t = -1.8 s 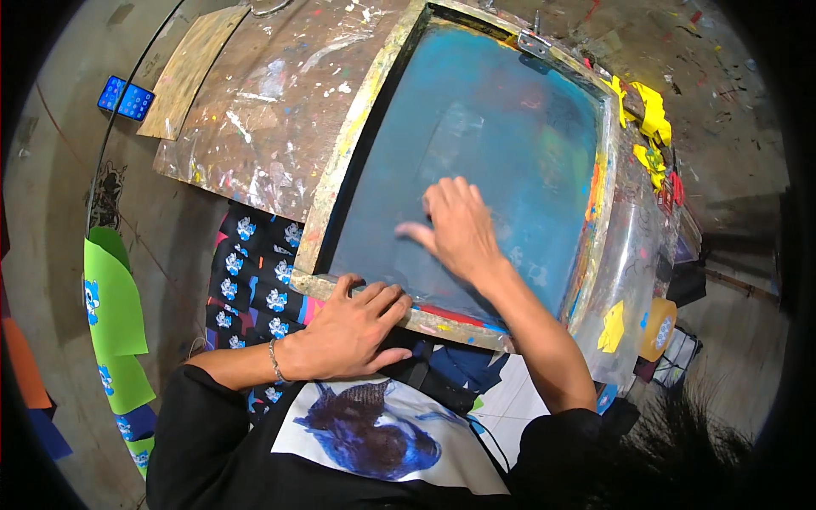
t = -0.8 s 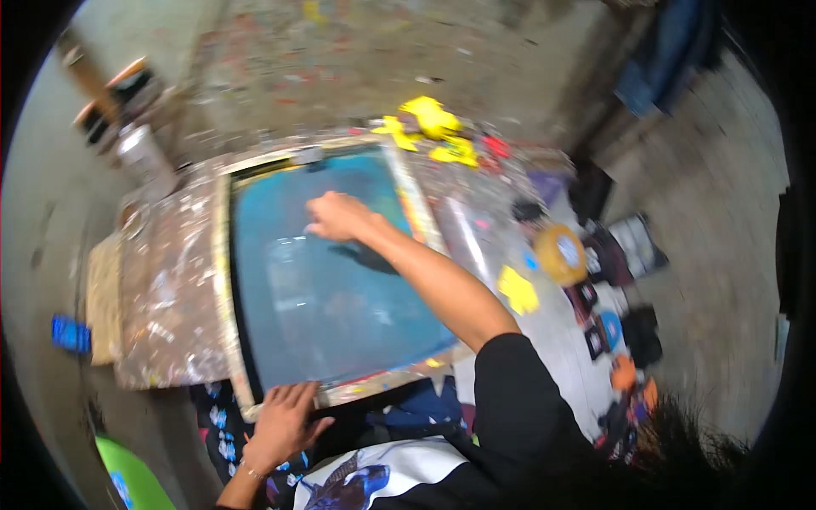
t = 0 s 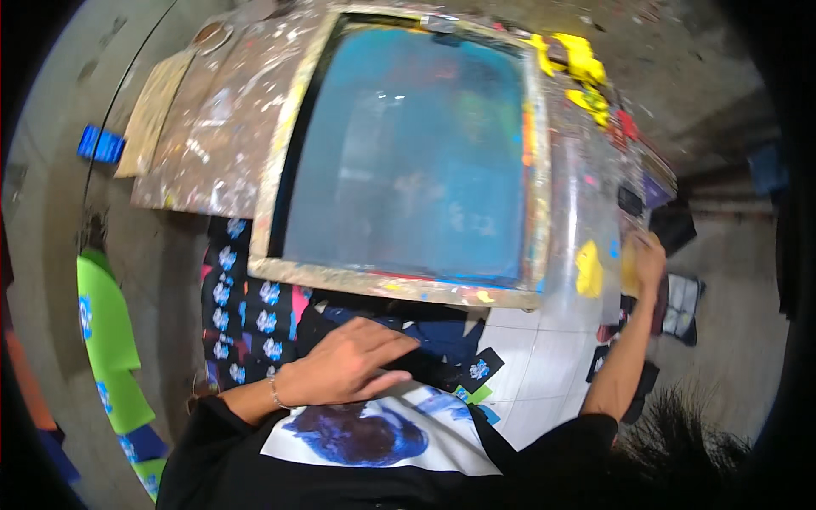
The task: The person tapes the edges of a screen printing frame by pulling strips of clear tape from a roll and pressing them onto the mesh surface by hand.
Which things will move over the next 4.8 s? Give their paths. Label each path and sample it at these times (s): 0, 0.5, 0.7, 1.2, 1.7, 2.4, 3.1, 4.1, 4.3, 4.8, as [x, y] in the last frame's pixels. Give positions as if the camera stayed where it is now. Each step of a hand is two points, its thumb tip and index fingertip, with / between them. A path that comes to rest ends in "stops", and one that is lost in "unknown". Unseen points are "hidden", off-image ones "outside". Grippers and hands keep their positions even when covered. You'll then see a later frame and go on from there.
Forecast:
roll of clear packing tape: [632, 264] [591, 384] [477, 394] [450, 371] [439, 353] [474, 378] [526, 416] [639, 259] stops
clear tape strip: hidden hidden hidden hidden hidden [383, 327] [166, 460] [244, 428] [266, 430] [340, 421]
left hand: [406, 379]/[415, 344] [491, 426]/[523, 363] [468, 404]/[489, 339] [437, 364]/[439, 352] [415, 353]/[417, 346] [318, 273]/[322, 273] [99, 432]/[99, 425] [123, 341]/[118, 309] [131, 350]/[136, 337] [165, 324]/[159, 316]
right hand: [636, 238]/[637, 233] [611, 395]/[603, 396] [480, 387]/[475, 378] [451, 370]/[449, 359] [427, 388]/[445, 334] [456, 371]/[448, 338] [501, 462]/[482, 445] [629, 241]/[641, 225] [648, 247]/[670, 231] [518, 437]/[516, 434]

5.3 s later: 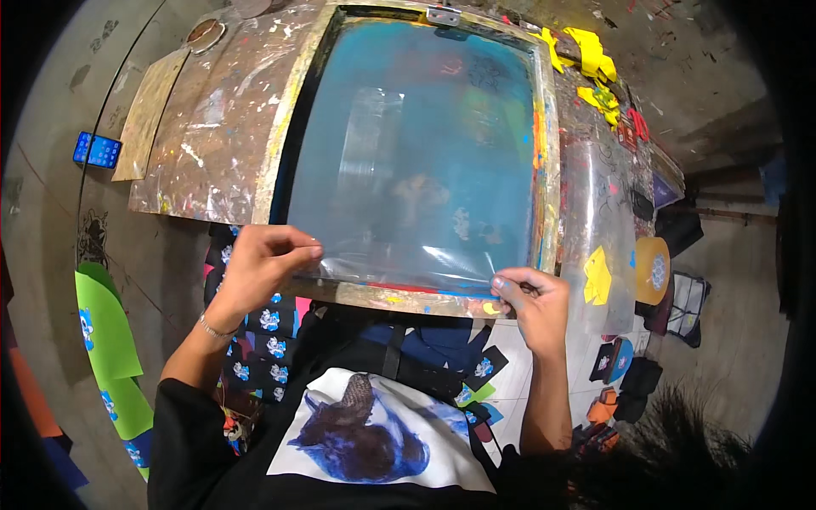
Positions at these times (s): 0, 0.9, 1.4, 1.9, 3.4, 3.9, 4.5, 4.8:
left hand: [317, 250]/[317, 252] [336, 269]/[346, 262] [346, 268]/[361, 258] [376, 278]/[394, 266] [377, 272]/[375, 266] [353, 288]/[343, 275] [356, 292]/[355, 263] [343, 301]/[339, 263]
right hand: [499, 280]/[498, 275] [476, 288]/[472, 283] [490, 281]/[485, 271] [460, 278]/[440, 267] [465, 270]/[472, 264] [475, 272]/[495, 267] stops

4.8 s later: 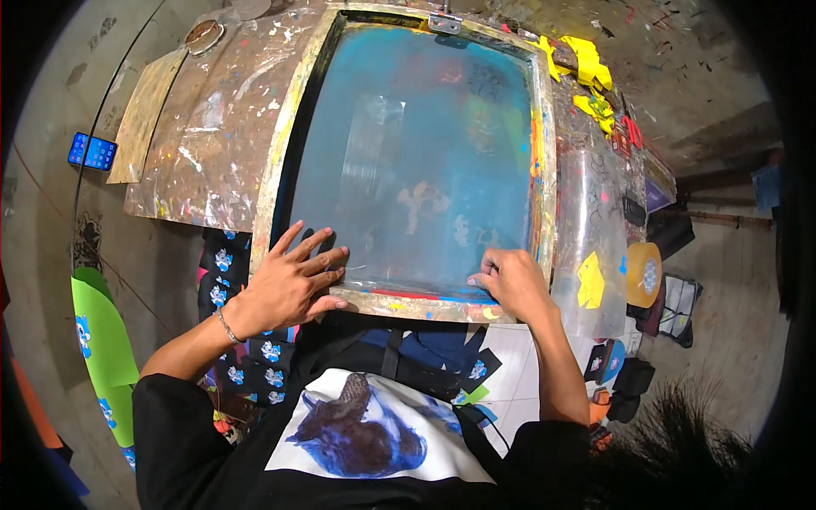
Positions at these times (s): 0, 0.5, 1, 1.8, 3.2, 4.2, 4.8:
roll of clear packing tape: [644, 274] [644, 274] [644, 274] [628, 269] [606, 248] [451, 374] [463, 393]
left hand: [344, 306]/[340, 268] [354, 310]/[351, 270] [314, 295]/[318, 269] [353, 329]/[365, 311] [533, 276]/[547, 247] [448, 379]/[454, 372] [287, 255]/[282, 257]
right hand: [474, 280]/[491, 275] [468, 275]/[485, 269] [633, 282]/[634, 277] [620, 266]/[634, 240] [547, 294]/[609, 278] [436, 405]/[478, 360] [456, 405]/[457, 367]

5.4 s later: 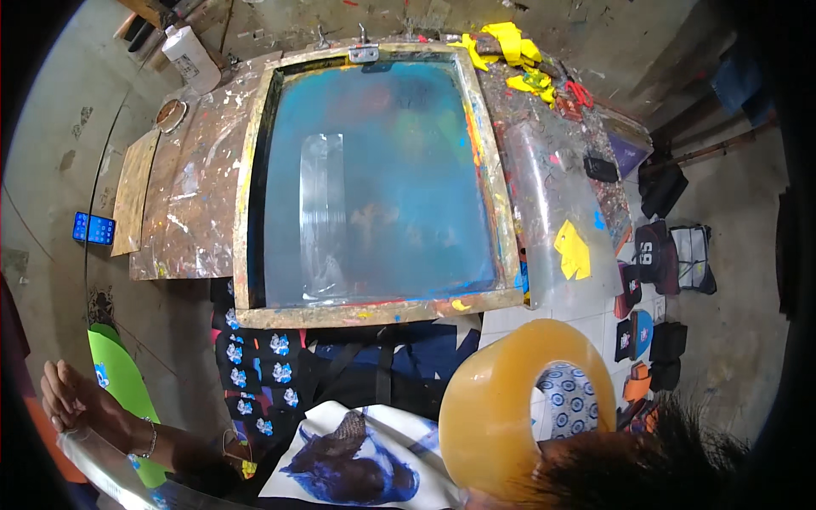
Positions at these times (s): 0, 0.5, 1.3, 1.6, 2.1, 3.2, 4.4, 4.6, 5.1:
roll of clear packing tape: [527, 414] [576, 348] [623, 219] stops
clear tape strip: [134, 482] [160, 441] [219, 423] [238, 411] [334, 233] [368, 187] [365, 193] [370, 180] [370, 180]
left hand: [50, 381]/[59, 384] [65, 348]/[76, 353] [87, 308]/[102, 312] [85, 324]/[99, 310] [200, 232]/[204, 227] [294, 182]/[290, 183] [349, 225]/[337, 188] [348, 215]/[331, 182] [306, 202]/[279, 173]
right hand: [495, 479]/[475, 463] [558, 420]/[547, 401] [615, 211]/[637, 184] [545, 407]/[555, 345] [484, 211]/[479, 210] [439, 172]/[442, 176] [391, 221]/[395, 186] [401, 204]/[413, 172] [419, 198]/[437, 163]

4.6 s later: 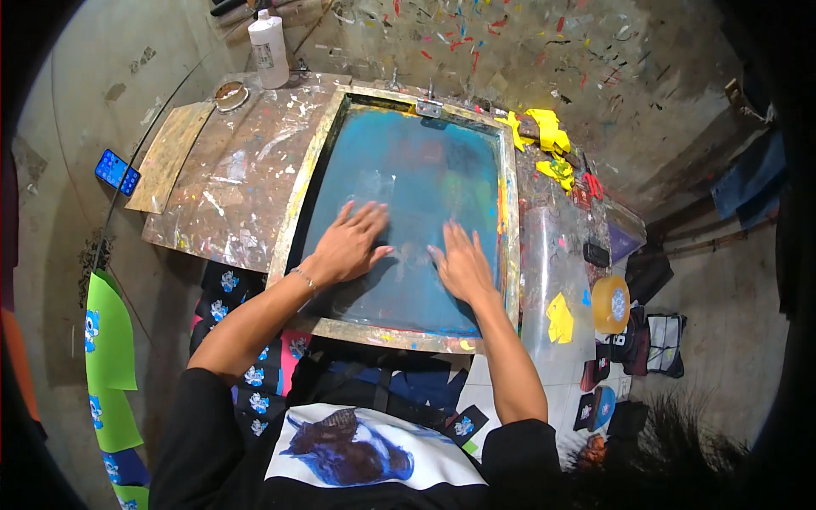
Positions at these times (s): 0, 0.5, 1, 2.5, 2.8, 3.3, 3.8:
roll of clear packing tape: [609, 302] [609, 302] [606, 303] [606, 302] [650, 308] [486, 366] [461, 382]
left hand: [384, 246]/[375, 213] [346, 224]/[328, 189] [408, 273]/[417, 226] [398, 327]/[401, 295] [458, 339]/[465, 304] [486, 399]/[510, 372] [483, 347]/[489, 345]
right hand: [431, 249]/[446, 223] [450, 248]/[471, 223] [596, 296]/[627, 277] [612, 276]/[619, 278] [659, 303]/[663, 297] [497, 388]/[503, 380] [437, 411]/[500, 352]

